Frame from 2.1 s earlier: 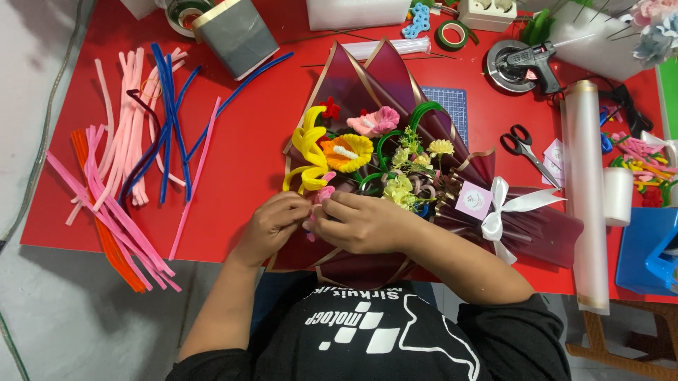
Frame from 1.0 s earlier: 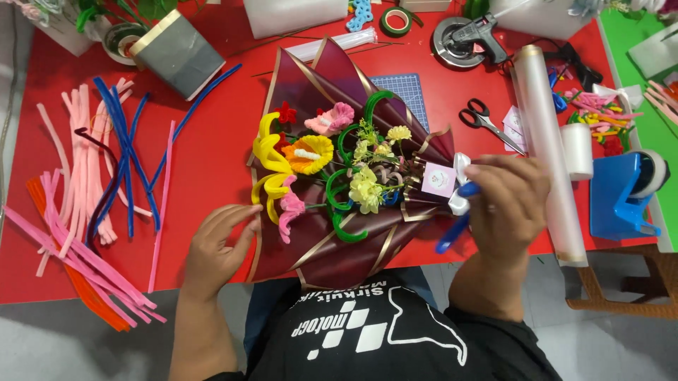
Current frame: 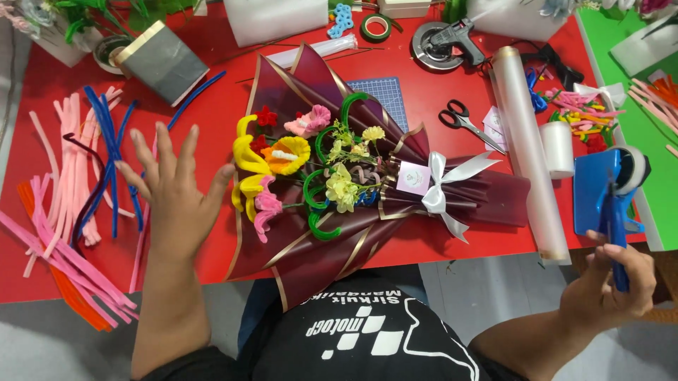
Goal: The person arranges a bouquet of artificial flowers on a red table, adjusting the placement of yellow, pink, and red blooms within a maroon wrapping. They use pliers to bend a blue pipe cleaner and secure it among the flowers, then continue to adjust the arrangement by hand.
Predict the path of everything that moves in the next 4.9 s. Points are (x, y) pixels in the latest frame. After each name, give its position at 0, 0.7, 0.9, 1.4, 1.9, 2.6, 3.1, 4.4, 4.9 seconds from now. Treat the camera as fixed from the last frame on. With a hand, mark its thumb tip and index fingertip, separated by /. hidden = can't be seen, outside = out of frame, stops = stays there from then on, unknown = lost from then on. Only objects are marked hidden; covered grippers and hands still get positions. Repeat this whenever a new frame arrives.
blue-handled pliers: (617, 228) (618, 209) (621, 218) (369, 252) (355, 240) (237, 231) (228, 233) (341, 265) (527, 213)
left hand: (229, 167)/(196, 129) (329, 303)/(344, 288) (352, 289)/(368, 280) (372, 280)/(386, 264) (345, 260)/(362, 240) (224, 241)/(245, 213) (216, 243)/(239, 210) (327, 294)/(351, 251) (202, 228)/(198, 204)
right hand: (606, 248)/(612, 253) (640, 275)/(631, 249) (639, 269)/(624, 259) (387, 310)/(372, 302) (352, 294)/(352, 280) (620, 226)/(604, 207) (585, 207)/(561, 190) (347, 280)/(346, 253) (530, 226)/(503, 194)

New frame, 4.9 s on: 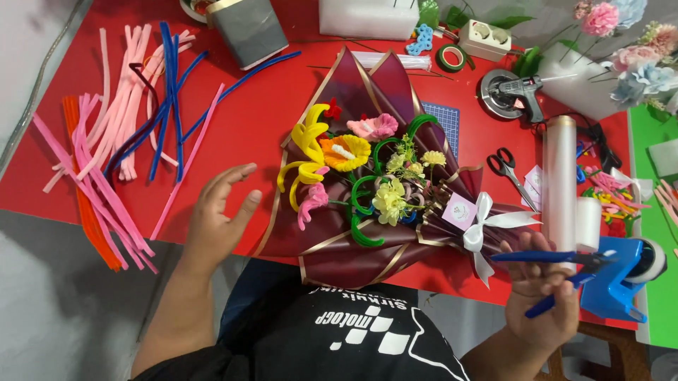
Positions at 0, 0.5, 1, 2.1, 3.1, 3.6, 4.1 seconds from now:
blue-handled pliers: (561, 271) (591, 250) (488, 176) (349, 154) (352, 154) (352, 158) (442, 141)
left hand: (258, 194)/(255, 169) (296, 133)/(301, 111) (323, 131)/(330, 134) (321, 142)/(331, 152) (322, 143)/(331, 154) (322, 144)/(333, 154) (323, 132)/(321, 153)
right hand: (564, 284)/(541, 247) (613, 265)/(620, 223) (460, 185)/(493, 138) (350, 160)/(360, 135) (354, 160)/(360, 135) (355, 162)/(361, 142) (421, 134)/(452, 121)

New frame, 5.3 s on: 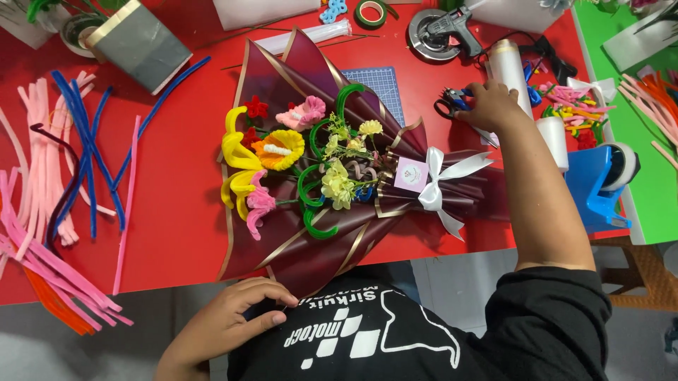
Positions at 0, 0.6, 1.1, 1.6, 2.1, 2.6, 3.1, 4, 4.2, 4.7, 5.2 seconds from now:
flower bouquet in maroon wrapping: (350, 170) (350, 170) (347, 178) (338, 201) (358, 197) (351, 143) (299, 164) (299, 160) (299, 160) (302, 169) (304, 172)
left hand: (284, 313)/(296, 305) (271, 320)/(267, 331) (317, 291)/(330, 281) (319, 272)/(317, 252) (339, 246)/(336, 219) (324, 145)/(312, 124) (268, 154)/(263, 149) (226, 89)/(194, 58) (245, 104)/(243, 90) (321, 173)/(320, 168) (322, 178)/(324, 167)
right hand: (454, 112)/(469, 93) (456, 117)/(458, 90) (446, 197)/(426, 162) (446, 226)/(427, 190) (427, 266)/(431, 221) (349, 230)/(370, 202) (303, 293)/(286, 248) (396, 121)/(392, 115) (379, 127)/(377, 118) (369, 145)/(369, 140) (365, 159)/(361, 150)

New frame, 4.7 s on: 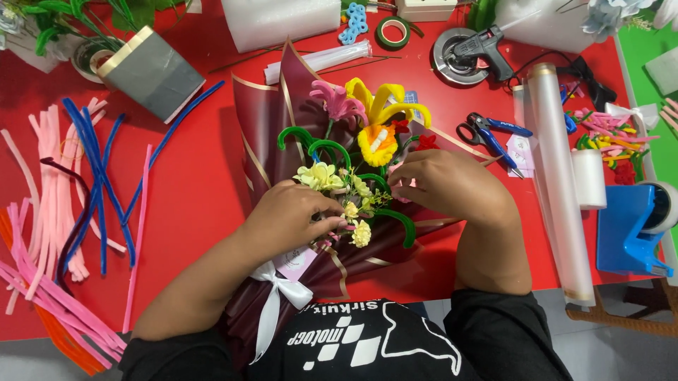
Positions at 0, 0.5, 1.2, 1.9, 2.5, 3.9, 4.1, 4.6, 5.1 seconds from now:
left hand: (342, 220)/(341, 213) (344, 226)/(345, 211) (331, 215)/(332, 203) (326, 204)/(316, 205) (329, 209)/(330, 201) (324, 221)/(326, 222) (323, 218)/(323, 225) (324, 229)/(328, 220) (311, 211)/(306, 205)
right hand: (396, 193)/(395, 185) (389, 206)/(385, 194) (380, 184)/(378, 179) (348, 223)/(346, 205) (348, 218)/(348, 212) (341, 221)/(337, 203) (349, 217)/(344, 202) (379, 195)/(383, 179) (379, 177)/(383, 163)

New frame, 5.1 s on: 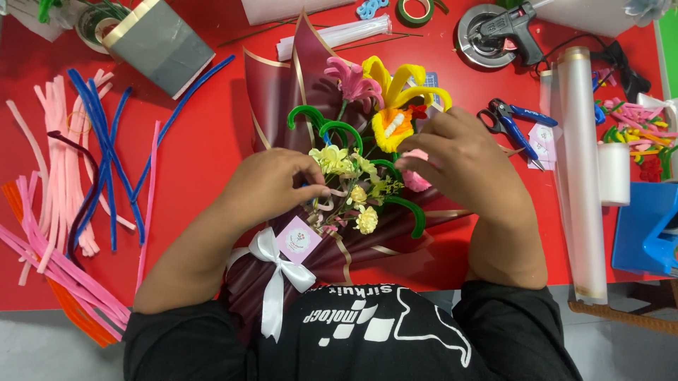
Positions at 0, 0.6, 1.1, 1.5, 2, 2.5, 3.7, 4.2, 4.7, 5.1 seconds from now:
left hand: (324, 195)/(320, 188) (323, 193)/(330, 155) (323, 191)/(322, 143) (307, 173)/(302, 132) (307, 176)/(305, 137) (306, 176)/(306, 137) (307, 177)/(306, 140) (313, 176)/(316, 149) (368, 145)/(362, 134) (391, 141)/(367, 145)
right hand: (397, 162)/(403, 148) (398, 153)/(401, 148) (417, 155)/(413, 147) (437, 179)/(422, 153) (415, 147)/(395, 118) (417, 141)/(379, 131) (384, 159)/(386, 144) (394, 141)/(392, 130) (398, 126)/(387, 113) (401, 127)/(389, 115)

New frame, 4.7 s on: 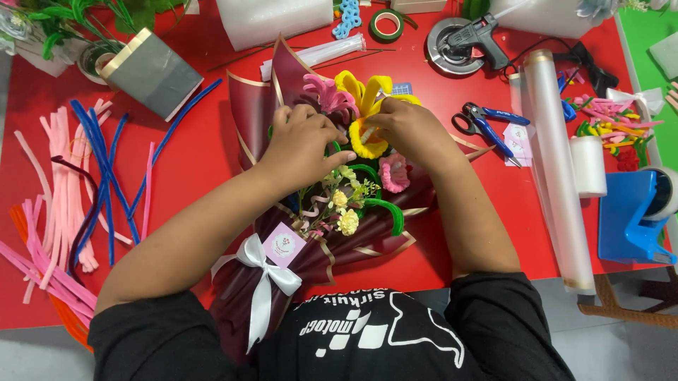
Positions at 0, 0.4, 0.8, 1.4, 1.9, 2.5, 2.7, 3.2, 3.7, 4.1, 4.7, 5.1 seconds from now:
left hand: (348, 153)/(342, 144) (370, 148)/(349, 154) (359, 136)/(342, 153) (368, 140)/(348, 153) (347, 126)/(334, 130) (220, 148)/(210, 136) (205, 159)/(195, 147) (182, 157)/(168, 147) (183, 153)/(170, 145) (190, 154)/(175, 147) (216, 155)/(204, 150) (384, 158)/(381, 150)
right hand: (377, 135)/(366, 124) (379, 135)/(367, 125) (381, 138)/(366, 131) (390, 129)/(382, 118) (414, 117)/(411, 105) (403, 140)/(396, 131) (394, 146)/(378, 134) (421, 89)/(426, 67) (397, 95)/(396, 93) (434, 121)/(438, 114) (431, 140)/(425, 138) (430, 135)/(428, 132)

